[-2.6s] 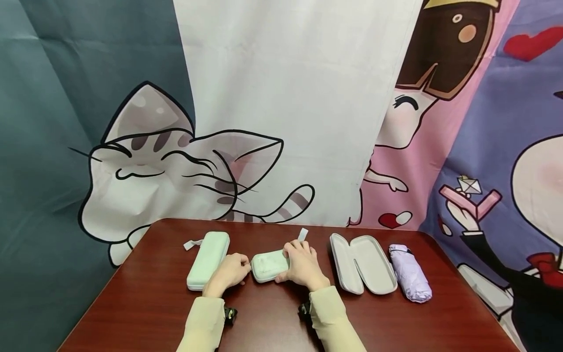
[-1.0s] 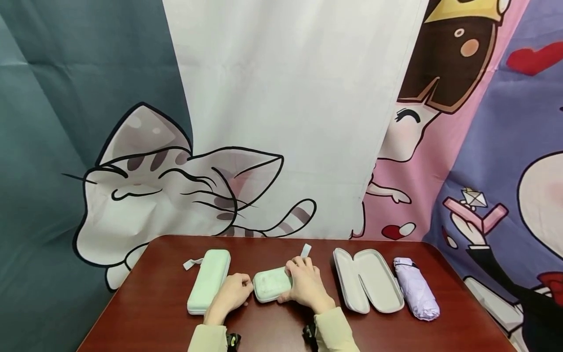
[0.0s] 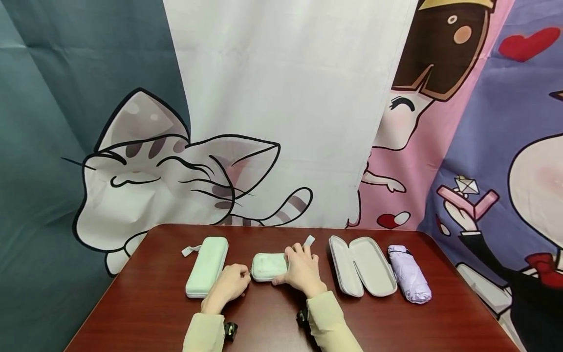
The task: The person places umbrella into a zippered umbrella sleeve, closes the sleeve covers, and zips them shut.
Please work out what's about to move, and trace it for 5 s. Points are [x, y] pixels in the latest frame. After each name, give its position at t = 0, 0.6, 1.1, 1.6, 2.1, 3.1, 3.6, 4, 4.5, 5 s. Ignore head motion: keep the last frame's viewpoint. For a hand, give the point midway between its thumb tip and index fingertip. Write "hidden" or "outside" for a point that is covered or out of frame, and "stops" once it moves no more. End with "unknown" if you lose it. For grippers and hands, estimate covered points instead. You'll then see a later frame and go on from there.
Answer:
left hand: [246, 283] [247, 284] [247, 285] [248, 286] [250, 286] [251, 286] [253, 284] [258, 286] stops

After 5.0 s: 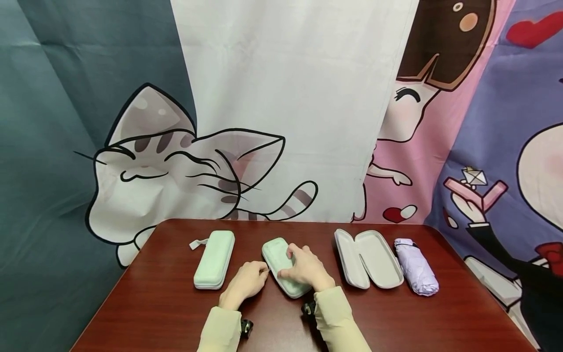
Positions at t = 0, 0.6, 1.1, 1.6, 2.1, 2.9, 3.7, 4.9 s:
left hand: [266, 278] [267, 283] [265, 283] [265, 281] [265, 279] [264, 277] [257, 278] [252, 275]
right hand: [284, 269] [286, 268] [292, 258] [293, 261] [289, 263] [288, 267] stops

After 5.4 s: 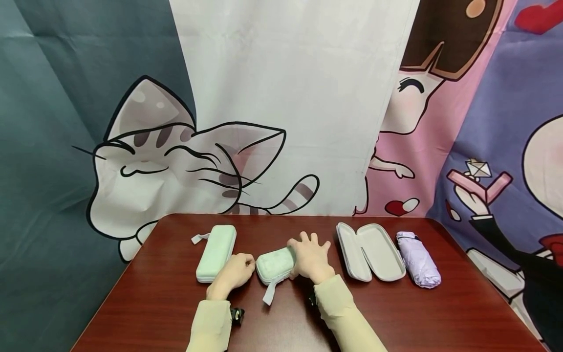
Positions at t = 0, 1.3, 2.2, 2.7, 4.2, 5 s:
left hand: [252, 269] [253, 267] [253, 266] [256, 260] [260, 253] [264, 249]

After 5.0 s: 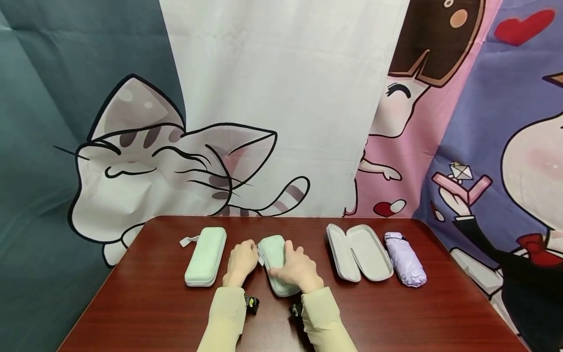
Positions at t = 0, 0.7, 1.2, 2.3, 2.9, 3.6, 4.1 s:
left hand: [254, 251] [257, 252] [260, 249] [252, 250] [282, 239] [325, 242] [336, 248]
right hand: [277, 262] [278, 257] [277, 255] [295, 252] [352, 236] [403, 244] [401, 253]

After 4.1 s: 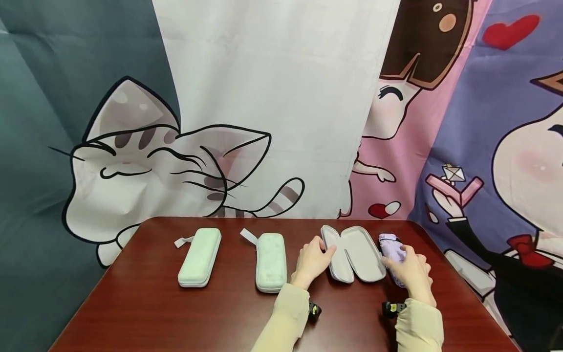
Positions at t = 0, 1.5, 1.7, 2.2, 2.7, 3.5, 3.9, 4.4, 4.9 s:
folded lavender umbrella: [398, 260] [397, 256] [396, 249] [368, 248] [360, 252] stops
right hand: [394, 254] [400, 258] [399, 252] [373, 248] [364, 251] [364, 253] [366, 253] [371, 248] [377, 249]

